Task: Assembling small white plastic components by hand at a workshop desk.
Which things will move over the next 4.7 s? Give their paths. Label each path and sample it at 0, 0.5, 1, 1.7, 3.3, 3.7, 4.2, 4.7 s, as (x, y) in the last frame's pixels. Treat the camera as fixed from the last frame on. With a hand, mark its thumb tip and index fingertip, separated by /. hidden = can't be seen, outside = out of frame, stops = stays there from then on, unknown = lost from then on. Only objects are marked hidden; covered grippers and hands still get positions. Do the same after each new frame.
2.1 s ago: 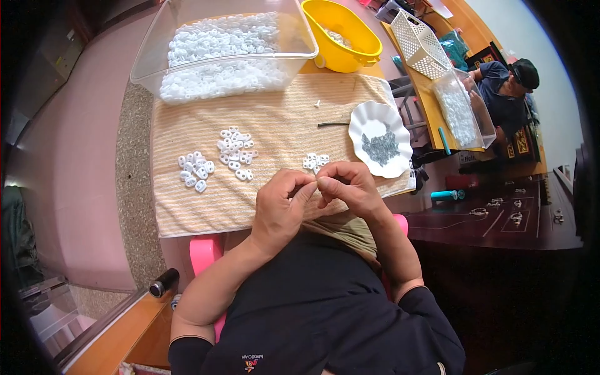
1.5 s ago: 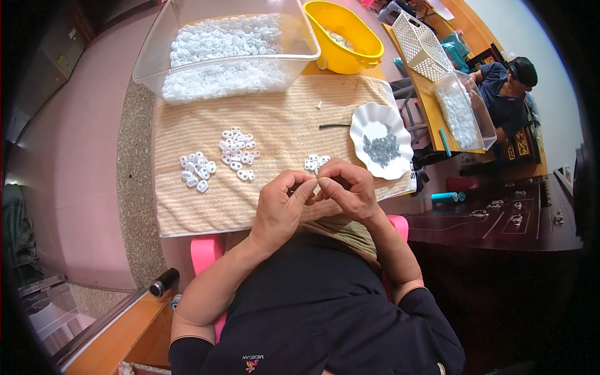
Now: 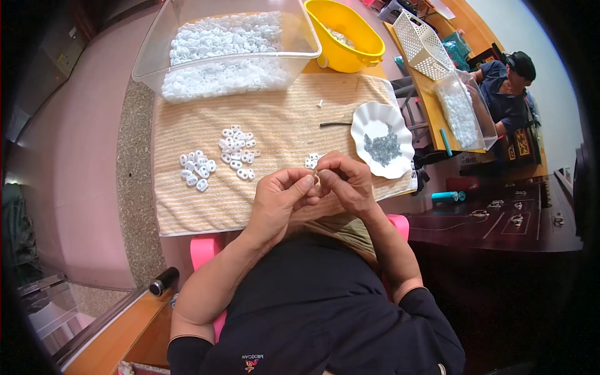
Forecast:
small white plastic insert: (316, 178) (310, 177) (309, 175) (310, 178) (318, 177) (324, 184) (340, 201) (340, 201)
left hand: (309, 178)/(314, 175) (309, 180)/(310, 172) (306, 179)/(306, 172) (309, 183)/(308, 175) (314, 182)/(316, 176) (320, 188)/(322, 181) (334, 207)/(335, 197) (335, 214)/(337, 199)
right hand: (322, 174)/(319, 172) (321, 175)/(317, 172) (318, 176)/(315, 174) (317, 178)/(315, 178) (328, 169)/(324, 174) (326, 153)/(322, 157) (268, 179)/(261, 167) (251, 181)/(252, 174)

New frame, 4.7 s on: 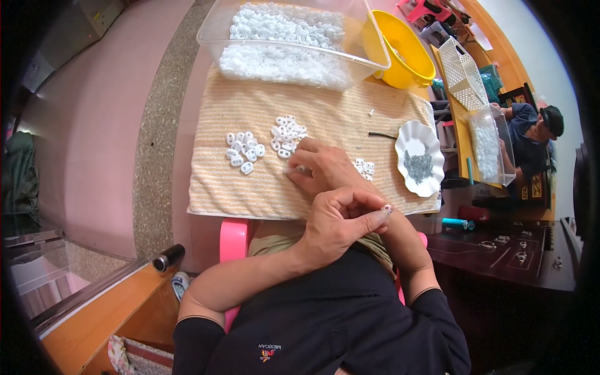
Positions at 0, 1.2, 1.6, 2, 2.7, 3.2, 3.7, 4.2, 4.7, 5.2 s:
small white plastic insert: (387, 208) (355, 177) (351, 176) (351, 178) (351, 180) stops
white oval two-hole plastic shell: (301, 169) (364, 162) (365, 168) (363, 173) (363, 175) (362, 176) (363, 177) (364, 178) (360, 180) (360, 182)
left hand: (381, 220)/(384, 206) (351, 181)/(352, 170) (349, 180)/(349, 170) (350, 181)/(350, 172) stops
right hand: (296, 174)/(298, 166) (363, 167)/(359, 156) (364, 174)/(360, 160) (363, 180)/(358, 163) (363, 182)/(357, 166) (364, 183)/(357, 169) (364, 184)/(357, 170) (364, 184)/(358, 169) (362, 187)/(355, 172) (361, 191)/(354, 173)

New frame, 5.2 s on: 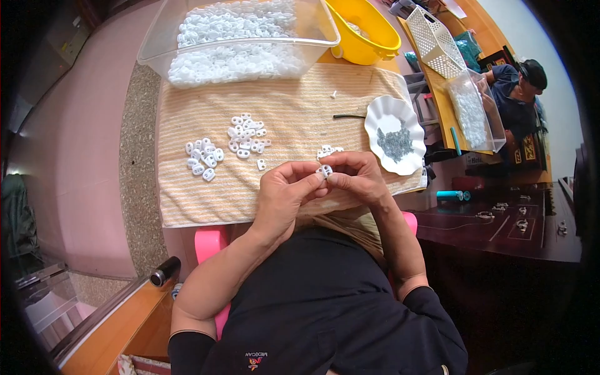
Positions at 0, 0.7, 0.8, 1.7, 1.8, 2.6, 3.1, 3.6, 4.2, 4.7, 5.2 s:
white oval two-hole plastic shell: (326, 171) (328, 175) (328, 176) (330, 175) (330, 176) (333, 186) (338, 178) (393, 50) hidden hidden hidden
right hand: (331, 179)/(321, 162) (332, 183)/(322, 167) (332, 183)/(322, 167) (337, 182)/(324, 169) (337, 182)/(324, 168) (337, 196)/(328, 181) (340, 182)/(336, 175) (396, 50)/(393, 46) (338, 124)/(336, 116) (328, 133)/(325, 124) (276, 147)/(271, 141)

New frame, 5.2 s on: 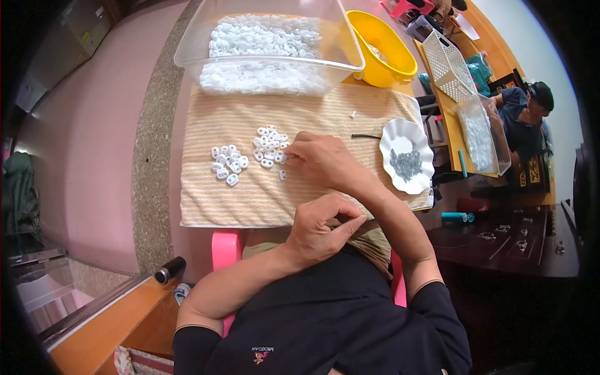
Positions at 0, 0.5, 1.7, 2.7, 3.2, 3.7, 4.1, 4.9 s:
small white plastic insert: (289, 156) hidden (339, 187) (337, 185) (342, 186) (336, 179) stops
left hand: (362, 218)/(357, 215) (344, 195)/(340, 194) (333, 187)/(335, 179) (336, 186)/(337, 181) (338, 185)/(339, 180) (332, 180)/(333, 171) (335, 181)/(337, 175) (335, 185)/(335, 178)
right hand: (297, 159)/(293, 153) (313, 161)/(309, 155) (358, 172)/(360, 165) (349, 156)/(343, 152) (351, 164)/(350, 162) (346, 178)/(345, 178) (346, 182)/(346, 184) (344, 186)/(342, 184)

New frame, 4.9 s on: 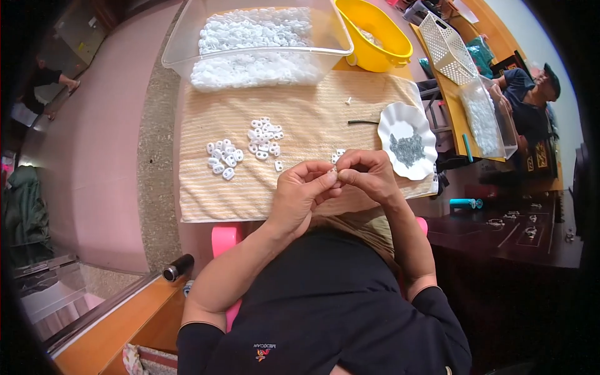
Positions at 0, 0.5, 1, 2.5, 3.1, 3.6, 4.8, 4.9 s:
small white plastic insert: (334, 171) (330, 168) (332, 169) (332, 171) (336, 173) (355, 190) (333, 172) (331, 172)
white oval two-hole plastic shell: (262, 155) (262, 155) (262, 155) (262, 155) (262, 155) (262, 155) (328, 149) (330, 153)
left hand: (332, 174)/(332, 167) (328, 170)/(329, 166) (328, 171)/(331, 164) (332, 175)/(332, 166) (335, 176)/(338, 167) (349, 194)/(354, 183) (329, 178)/(331, 166) (328, 176)/(330, 164)
right hand: (342, 175)/(340, 173) (340, 173)/(337, 169) (342, 168)/(338, 167) (338, 169)/(335, 175) (350, 161)/(344, 158) (303, 162)/(298, 154) (336, 147)/(328, 142) (340, 150)/(331, 144)

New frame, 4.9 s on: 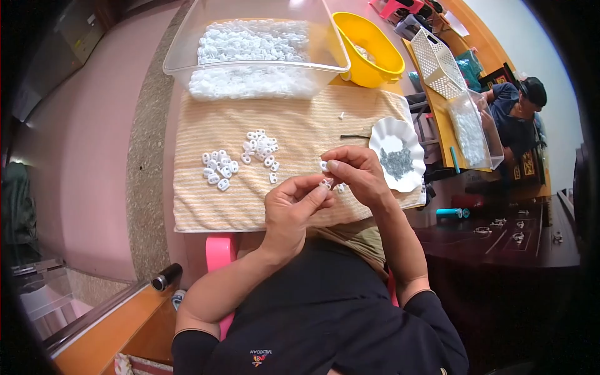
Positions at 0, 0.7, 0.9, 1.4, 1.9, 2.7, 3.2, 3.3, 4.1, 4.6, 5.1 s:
white oval two-hole plastic shell: (324, 166) (332, 175) (332, 176) (334, 177) (334, 178) (333, 179) (333, 180) (332, 181) (332, 183) stops
right hand: (334, 163)/(325, 157) (338, 183)/(326, 167) (337, 185)/(326, 168) (339, 185)/(330, 168) (339, 185)/(331, 170) (339, 186)/(329, 171) (337, 187)/(329, 172) (337, 187)/(329, 173) (337, 189)/(328, 176) stops

